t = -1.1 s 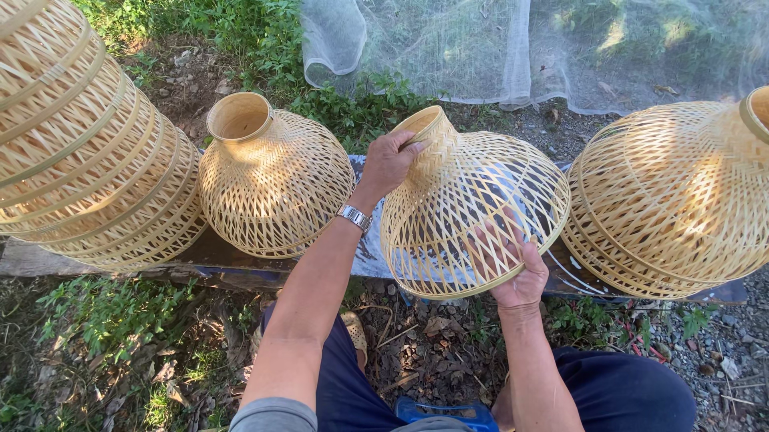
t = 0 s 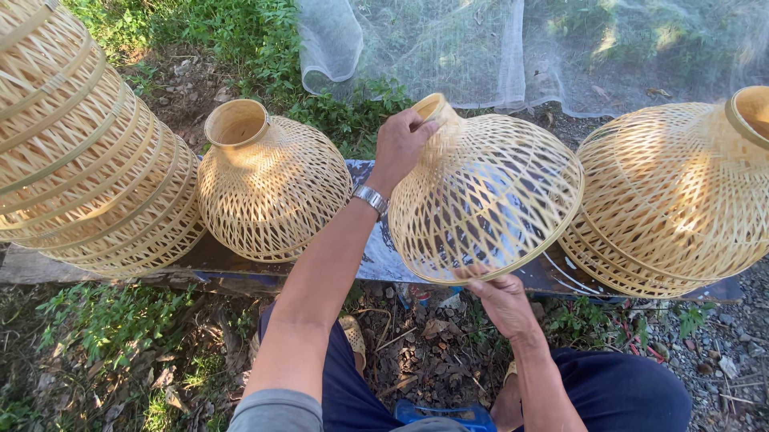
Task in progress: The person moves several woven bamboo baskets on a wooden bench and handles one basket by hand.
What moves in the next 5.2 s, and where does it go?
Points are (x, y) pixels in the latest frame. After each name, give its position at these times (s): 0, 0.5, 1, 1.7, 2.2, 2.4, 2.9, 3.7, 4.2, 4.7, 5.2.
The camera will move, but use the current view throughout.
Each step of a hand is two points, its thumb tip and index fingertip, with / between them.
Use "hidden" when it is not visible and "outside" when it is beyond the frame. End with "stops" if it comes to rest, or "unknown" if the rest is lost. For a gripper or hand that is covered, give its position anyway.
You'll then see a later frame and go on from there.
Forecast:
open-weave bamboo basket with neck: (481, 194) (441, 191) (450, 205) (466, 193) (451, 197) (459, 202) (458, 206) (469, 203) (458, 206) stops
left hand: (442, 124)/(425, 128) (467, 122)/(450, 122) (478, 136)/(464, 135) (457, 136)/(444, 132) (458, 138)/(451, 132) (459, 140)/(455, 133) (457, 142)/(445, 137) (463, 135)/(442, 142) (468, 139)/(452, 144) (467, 147)/(448, 150) (455, 148)/(447, 147)
right hand: (477, 282)/(478, 263) (459, 263)/(484, 233) (443, 267)/(469, 245) (540, 250)/(568, 235) (497, 272)/(528, 244) (471, 271)/(499, 235) (461, 274)/(492, 238) (531, 266)/(557, 244) (453, 270)/(477, 241) (450, 268)/(474, 250) (526, 260)/(562, 244)

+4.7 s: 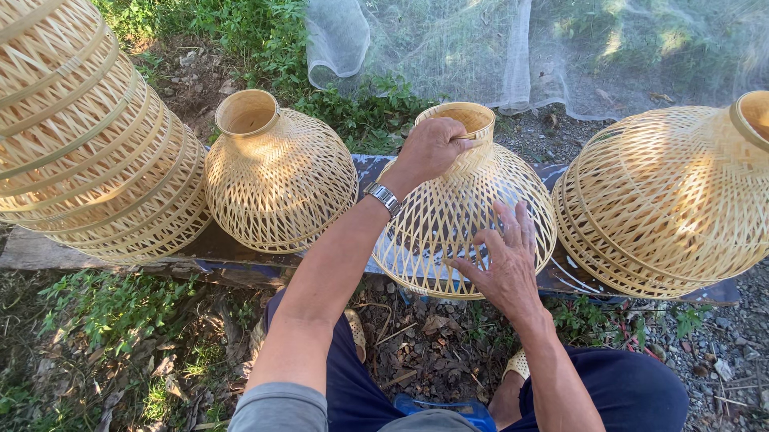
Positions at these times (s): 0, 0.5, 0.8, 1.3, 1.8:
open-weave bamboo basket with neck: (461, 206) (465, 207) (473, 202) (448, 118) (284, 91)
left hand: (472, 145)/(453, 147) (461, 145)/(452, 144) (457, 153)/(455, 143) (430, 74)/(425, 58) (264, 22)/(252, 34)
right hand: (452, 264)/(477, 247) (528, 257)/(564, 242) (529, 268)/(556, 251) (512, 281)/(516, 276) (489, 302)/(500, 297)

